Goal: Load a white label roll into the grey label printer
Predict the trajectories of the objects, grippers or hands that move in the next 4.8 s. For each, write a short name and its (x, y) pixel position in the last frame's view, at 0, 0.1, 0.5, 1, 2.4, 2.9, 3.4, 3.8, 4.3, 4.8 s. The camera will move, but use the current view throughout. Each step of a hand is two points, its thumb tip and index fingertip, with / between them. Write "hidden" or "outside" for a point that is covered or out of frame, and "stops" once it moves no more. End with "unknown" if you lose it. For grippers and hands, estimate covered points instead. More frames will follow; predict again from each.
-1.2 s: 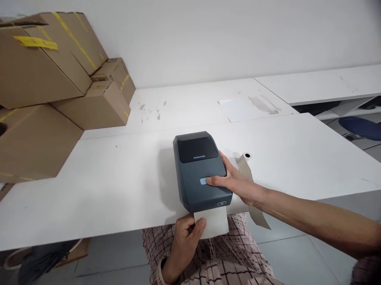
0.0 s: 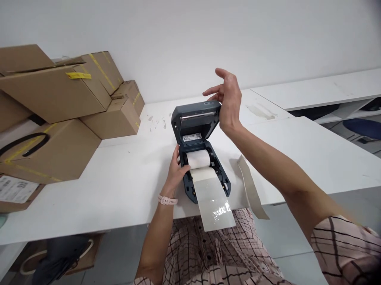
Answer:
grey label printer: (200, 154) (199, 151) (198, 151) (197, 145) stops
wide white label roll with glossy backing: (198, 160) (198, 160) (198, 160) (198, 159) (229, 139) stops
narrow white label roll with black core: (243, 160) (243, 160) (243, 160) hidden (267, 151) (200, 166) stops
right hand: (214, 80)/(210, 69) (219, 67)/(205, 72) (203, 91)/(198, 84) (198, 169)/(183, 146) (263, 156)/(250, 151) (202, 165)/(192, 163) (210, 205)/(196, 177) (206, 194)/(190, 185) (226, 196)/(200, 189) (222, 197)/(201, 194)

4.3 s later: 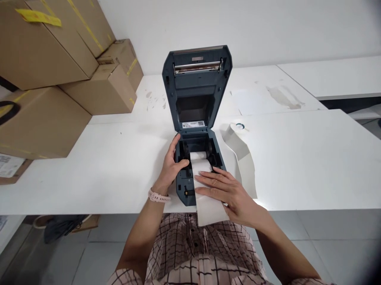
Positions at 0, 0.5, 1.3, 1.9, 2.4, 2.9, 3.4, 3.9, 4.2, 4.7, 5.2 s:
grey label printer: (197, 135) (197, 135) (197, 135) (203, 160) (197, 157) (196, 163) (198, 163) (199, 163) (200, 164) (200, 164) (199, 142)
narrow white label roll with black core: (199, 158) (198, 159) (209, 219) (209, 219) (209, 219) (209, 219) (207, 209) (208, 219) stops
left hand: (190, 158)/(182, 134) (192, 158)/(181, 134) (176, 145)/(177, 133) (145, 148)/(146, 135) (211, 168)/(219, 152) (184, 215)/(193, 207) (203, 215)/(199, 224) (208, 219)/(203, 236) (198, 221)/(192, 240) (171, 194)/(171, 172) (186, 151)/(177, 134)
right hand: (223, 201)/(194, 191) (218, 202)/(194, 198) (283, 168)/(254, 124) (256, 73)/(205, 103) (188, 180)/(176, 171) (192, 171)/(176, 155) (203, 167)/(187, 151) (204, 171)/(214, 140) (203, 172)/(220, 135) (226, 172)/(225, 150) (236, 127)/(233, 100)

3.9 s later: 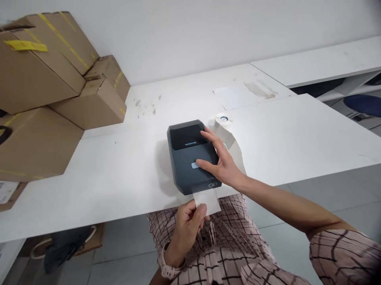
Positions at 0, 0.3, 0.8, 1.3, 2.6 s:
grey label printer: (193, 157) (194, 157) (195, 157) (190, 137) (188, 136)
narrow white label roll with black core: (207, 202) (207, 202) (206, 202) (206, 202) (247, 135)
left hand: (206, 201)/(206, 219) (199, 205)/(196, 224) (171, 187)/(168, 169) (179, 147)/(169, 133) (178, 155)/(171, 134)
right hand: (197, 160)/(201, 132) (196, 160)/(207, 128) (216, 157)/(213, 140) (214, 116)/(210, 96) (249, 133)/(245, 126)

